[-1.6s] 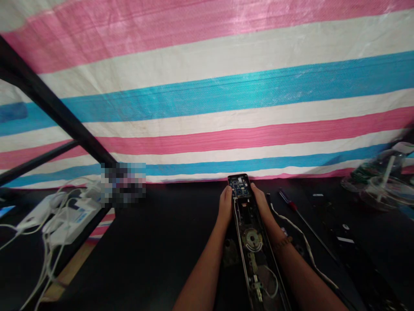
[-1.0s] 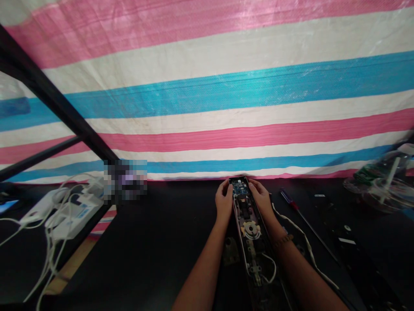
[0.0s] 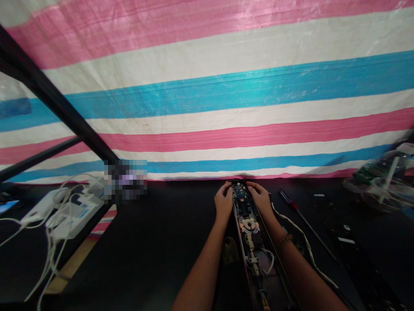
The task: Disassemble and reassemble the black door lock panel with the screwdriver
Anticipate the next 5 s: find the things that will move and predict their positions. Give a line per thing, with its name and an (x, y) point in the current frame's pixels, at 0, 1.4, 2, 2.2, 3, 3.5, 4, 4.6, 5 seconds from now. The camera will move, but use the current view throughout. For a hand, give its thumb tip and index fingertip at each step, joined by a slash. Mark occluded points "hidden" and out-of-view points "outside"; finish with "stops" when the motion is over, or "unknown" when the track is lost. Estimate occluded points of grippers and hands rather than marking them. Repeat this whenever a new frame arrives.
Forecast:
left hand: (231, 188)/(233, 184) (230, 184)/(240, 193) (230, 186)/(232, 183) (233, 187)/(234, 183) (233, 185)/(235, 182) (233, 185)/(238, 194) (231, 185)/(229, 181) (231, 187)/(232, 183) (233, 187)/(233, 183)

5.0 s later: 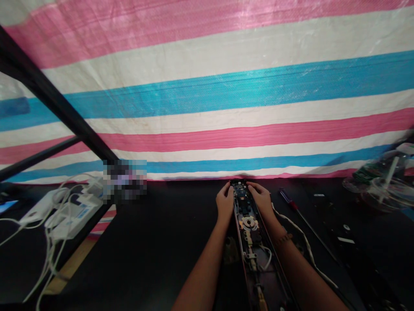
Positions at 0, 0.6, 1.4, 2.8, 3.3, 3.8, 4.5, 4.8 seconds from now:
black door lock body: (252, 238) (251, 239) (252, 242) (252, 250) stops
left hand: (232, 187)/(233, 183) (232, 188)/(232, 184) (231, 185)/(231, 180) (228, 184)/(239, 190) unknown
right hand: (248, 186)/(246, 184) (249, 186)/(247, 183) (251, 183)/(245, 183) (245, 214)/(243, 210) (242, 219)/(237, 217) (243, 218)/(238, 217) (246, 221)/(240, 218) (246, 221)/(241, 219)

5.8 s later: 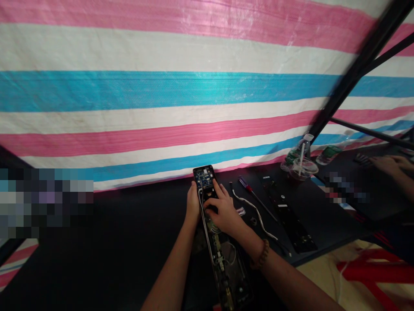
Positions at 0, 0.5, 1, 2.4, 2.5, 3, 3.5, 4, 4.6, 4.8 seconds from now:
black door lock body: (216, 234) (216, 234) (216, 234) (217, 230) (218, 230) (218, 231) (220, 230) (226, 236) stops
small metal plate with hole: (199, 241) (199, 241) (199, 241) (199, 241) (199, 241) (199, 241) (199, 241) (199, 241) (197, 238) (198, 230)
left hand: (195, 180)/(204, 184) (194, 180)/(204, 183) (195, 180)/(204, 183) (195, 181)/(203, 188) (195, 181)/(203, 188) (196, 180)/(204, 189) (194, 179)/(204, 184) (188, 194)/(187, 190) (200, 234)/(195, 229) (195, 227)/(189, 221)
right hand: (210, 212)/(204, 209) (206, 210)/(204, 210) (208, 210)/(204, 210) (201, 187)/(199, 192) (201, 188)/(199, 192) (202, 188)/(199, 192) (242, 191)/(237, 189) (245, 215)/(240, 212) (213, 225)/(216, 223) (214, 228)/(217, 221)

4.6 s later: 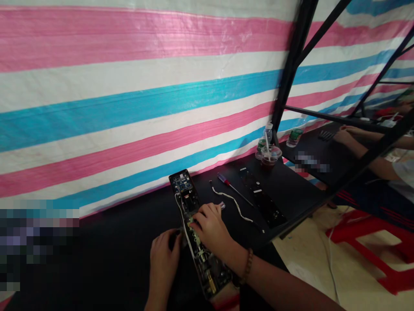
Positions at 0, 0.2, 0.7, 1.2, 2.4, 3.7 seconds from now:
white connector cable: (235, 204) (235, 204) (235, 204) (205, 186) hidden hidden
small metal plate with hole: (177, 239) (175, 232) (198, 224) (196, 224) stops
left hand: (180, 235)/(178, 232) (171, 230)/(168, 226) (196, 223)/(194, 218) (193, 232)/(179, 223) (198, 237)/(185, 226) (199, 238)/(185, 227)
right hand: (190, 224)/(193, 222) (190, 227)/(192, 220) (221, 182)/(220, 182) (207, 181)/(207, 182) (190, 190)/(189, 192) (190, 191)/(188, 192)

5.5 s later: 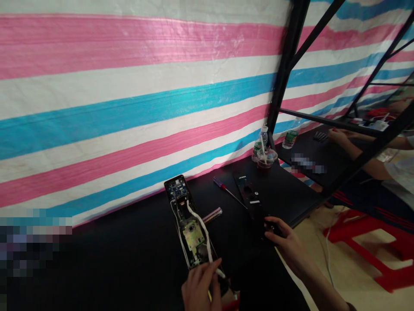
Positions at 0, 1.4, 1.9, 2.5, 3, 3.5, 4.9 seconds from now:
black door lock body: (193, 236) (193, 236) (193, 236) (193, 236) (192, 235) (191, 236) (181, 236)
black back cover plate: (256, 207) hidden hidden (192, 235) (191, 233) (188, 234) (181, 234)
white connector cable: (207, 235) (195, 230) (175, 227) (201, 243) stops
left hand: (213, 272)/(219, 260) (190, 234)/(193, 224) (166, 234)/(174, 221) (185, 270)/(172, 252) (191, 247)/(179, 236) (191, 247)/(187, 231) (173, 244)/(173, 242)

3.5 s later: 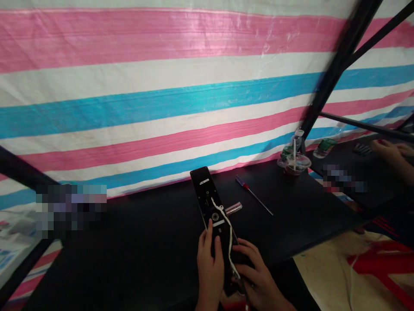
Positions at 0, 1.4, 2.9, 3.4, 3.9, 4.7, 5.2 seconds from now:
screwdriver with red and purple handle: (253, 195) (250, 193) hidden hidden (256, 256) (217, 156) (203, 149)
left hand: (214, 236)/(211, 220) (201, 229)/(199, 228) unknown
right hand: (238, 274)/(230, 272) (242, 186)/(245, 186) unknown

